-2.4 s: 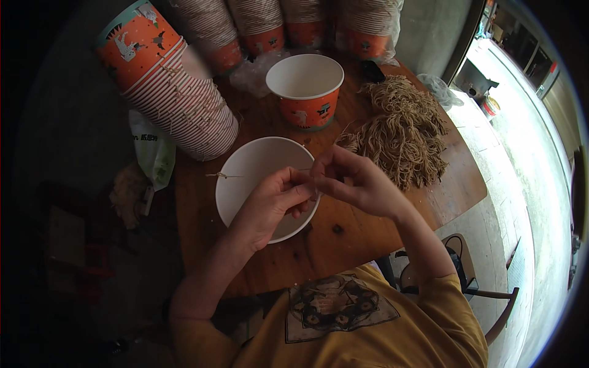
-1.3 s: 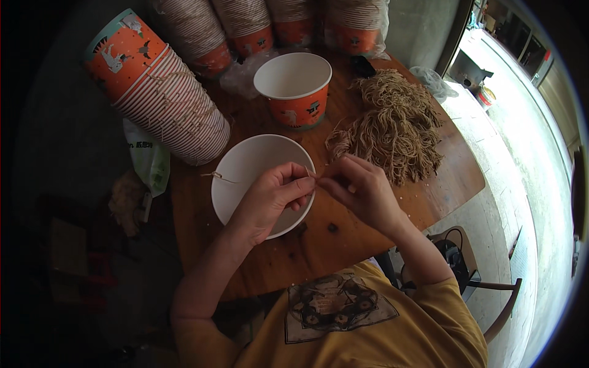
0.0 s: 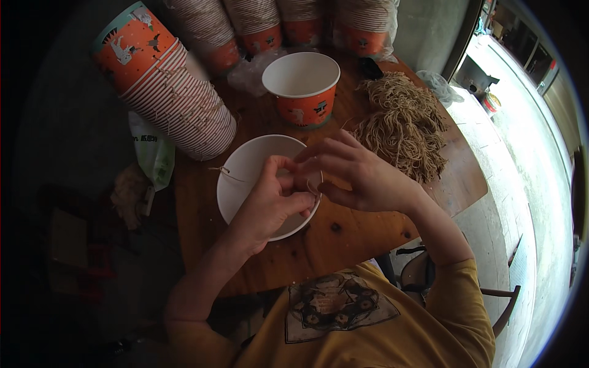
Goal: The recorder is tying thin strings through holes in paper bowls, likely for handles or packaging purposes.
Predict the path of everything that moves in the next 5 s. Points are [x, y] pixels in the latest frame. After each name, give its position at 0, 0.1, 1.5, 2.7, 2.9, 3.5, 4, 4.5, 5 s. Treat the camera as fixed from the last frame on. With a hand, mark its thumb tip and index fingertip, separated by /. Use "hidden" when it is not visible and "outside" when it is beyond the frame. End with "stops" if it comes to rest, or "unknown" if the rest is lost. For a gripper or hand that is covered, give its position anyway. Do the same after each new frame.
thin tan string: [243, 180] [244, 181] [242, 185] [262, 186] [258, 184] [258, 182] [257, 184] [261, 187] [261, 180]
left hand: [312, 195]/[299, 169] [311, 199]/[296, 171] [305, 216]/[292, 186] [303, 217]/[300, 208] [304, 217]/[300, 208] [308, 212]/[302, 190] [313, 211]/[304, 185] [314, 218]/[313, 190] [315, 218]/[313, 188]
right hand: [324, 190]/[316, 178] [322, 193]/[316, 183] [321, 217]/[323, 208] [318, 217]/[323, 210] [318, 218]/[322, 210] [325, 213]/[326, 203] [326, 218]/[325, 208] [328, 204]/[325, 212] [326, 212]/[327, 208]

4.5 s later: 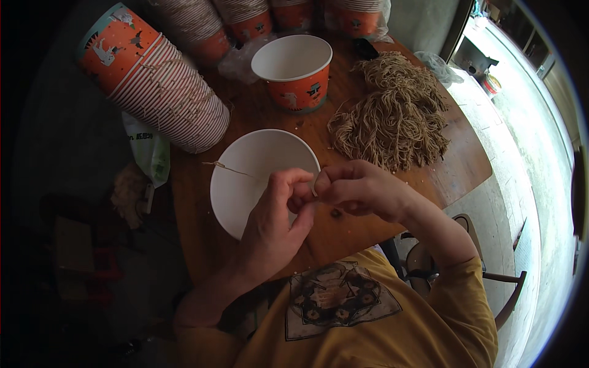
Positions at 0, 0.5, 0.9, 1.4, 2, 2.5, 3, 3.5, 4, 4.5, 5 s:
orange paper bowl with white interior: [265, 184] [268, 182] [267, 183] [268, 183] [271, 182] [269, 183] [267, 180] [268, 184] [249, 196] [183, 251] hidden
thin tan string: [253, 176] [253, 169] [250, 170] [258, 172] [264, 168] [264, 172] [263, 171] [278, 167] [240, 157] [219, 125] [127, 27]
left hand: [311, 205]/[308, 176] [313, 206]/[308, 175] [311, 206]/[305, 174] [313, 206]/[312, 178] [314, 210]/[310, 177] [304, 208]/[306, 190] [300, 202]/[301, 196] [314, 222]/[302, 212] [308, 236]/[315, 210] [186, 139]/[194, 123] unknown
right hand: [325, 190]/[323, 199] [323, 199]/[325, 194] [330, 195]/[331, 191] [322, 198]/[323, 198] [323, 202]/[324, 198] [331, 195]/[327, 197] [332, 208]/[332, 205] [346, 189]/[336, 187] [321, 242]/[307, 243] [343, 204]/[290, 101] unknown

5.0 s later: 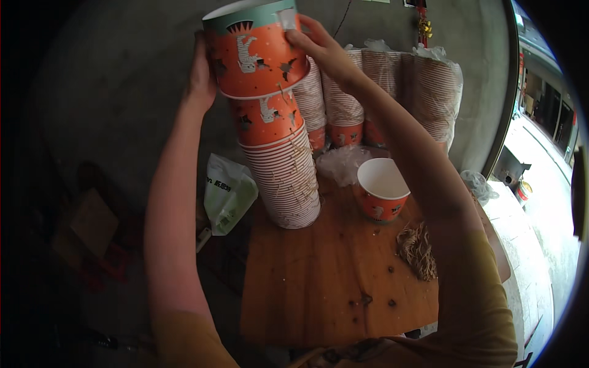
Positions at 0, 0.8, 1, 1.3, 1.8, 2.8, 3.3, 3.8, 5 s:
orange paper bowl with white interior: [256, 50] [271, 110] stops
orange paper bowl with white interior: [382, 188] [382, 188] [382, 187] [378, 198] [366, 226] [365, 234] [359, 246] [359, 245] [353, 245]
thin tan string: hidden hidden hidden hidden hidden hidden [395, 249] [419, 242] [363, 243]
left hand: [198, 38]/[223, 35] [285, 183]/[281, 170] [362, 198]/[370, 186] [369, 213]/[368, 211] [370, 256]/[371, 250] [372, 262]/[371, 255] [351, 260]/[358, 247] [353, 261]/[362, 235] [335, 252]/[340, 230]
right hand: [291, 38]/[292, 24] [352, 147]/[348, 138] [409, 189]/[405, 185] [453, 224]/[450, 219] [454, 246]/[457, 244] [464, 272]/[460, 268] [401, 253]/[401, 250] [389, 276]/[387, 271] [371, 247]/[368, 246]

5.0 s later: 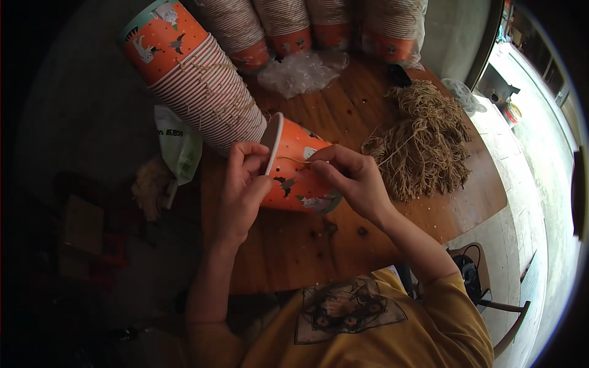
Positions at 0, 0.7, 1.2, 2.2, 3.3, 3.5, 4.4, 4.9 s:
orange paper bowl with white interior: [294, 166] [302, 163] [303, 164] [300, 164] [307, 180] [325, 184] [334, 167] [338, 161]
thin tan string: [306, 162] [309, 179] [317, 177] [318, 181] [361, 189] [364, 182] [372, 164] [383, 147]
left hand: [267, 179]/[268, 150] [287, 181]/[291, 159] [294, 183]/[297, 161] [306, 191]/[312, 167] [344, 186]/[341, 181] [359, 182]/[356, 181] [368, 169]/[374, 168] [373, 142]/[377, 145]
right hand: [315, 166]/[313, 164] [319, 186]/[315, 177] [325, 184]/[323, 174] [326, 185]/[329, 190] [365, 195]/[369, 185] [380, 192]/[383, 168] [377, 171]/[373, 179] [392, 157]/[389, 154]

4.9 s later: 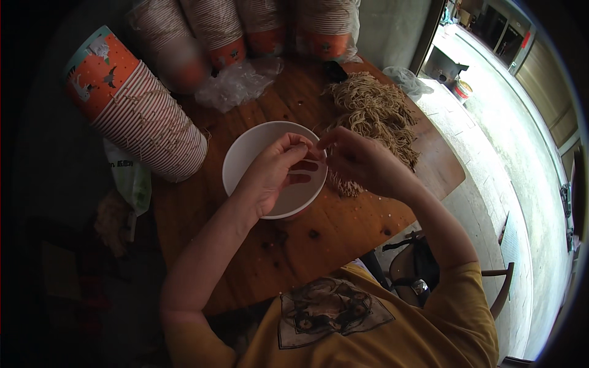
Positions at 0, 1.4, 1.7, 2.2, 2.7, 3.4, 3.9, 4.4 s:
thin tan string: [318, 147] [328, 146] [328, 147] [328, 145] [331, 151] [329, 149] [322, 164] [325, 162]
left hand: [307, 144]/[312, 147] [324, 150]/[328, 151] [322, 152]/[326, 151] [320, 160]/[323, 152] [322, 169]/[324, 151] [322, 170]/[316, 147] [326, 176]/[318, 146] [326, 170]/[322, 153]
right hand: [327, 156]/[326, 153] [337, 157]/[341, 150] [330, 164]/[335, 162] [337, 160]/[334, 152] [333, 157]/[334, 149] [335, 162]/[336, 154] [333, 170]/[334, 160] [334, 170]/[336, 162]

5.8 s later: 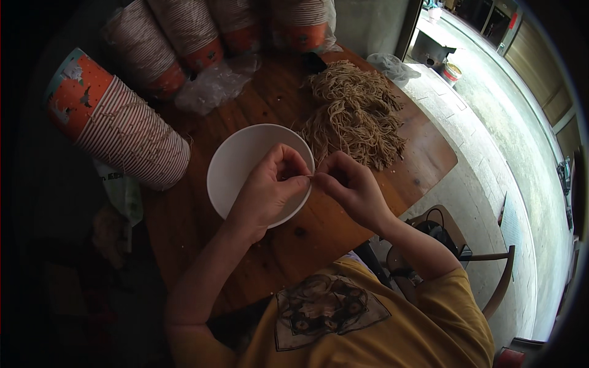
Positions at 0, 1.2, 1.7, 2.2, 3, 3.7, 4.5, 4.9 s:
right hand: [318, 180]/[321, 176] [324, 175]/[317, 174] [326, 170]/[319, 170] [321, 181]/[326, 170] [328, 169]/[321, 177] [325, 167]/[319, 174] [331, 168]/[328, 177] [332, 163]/[328, 172]

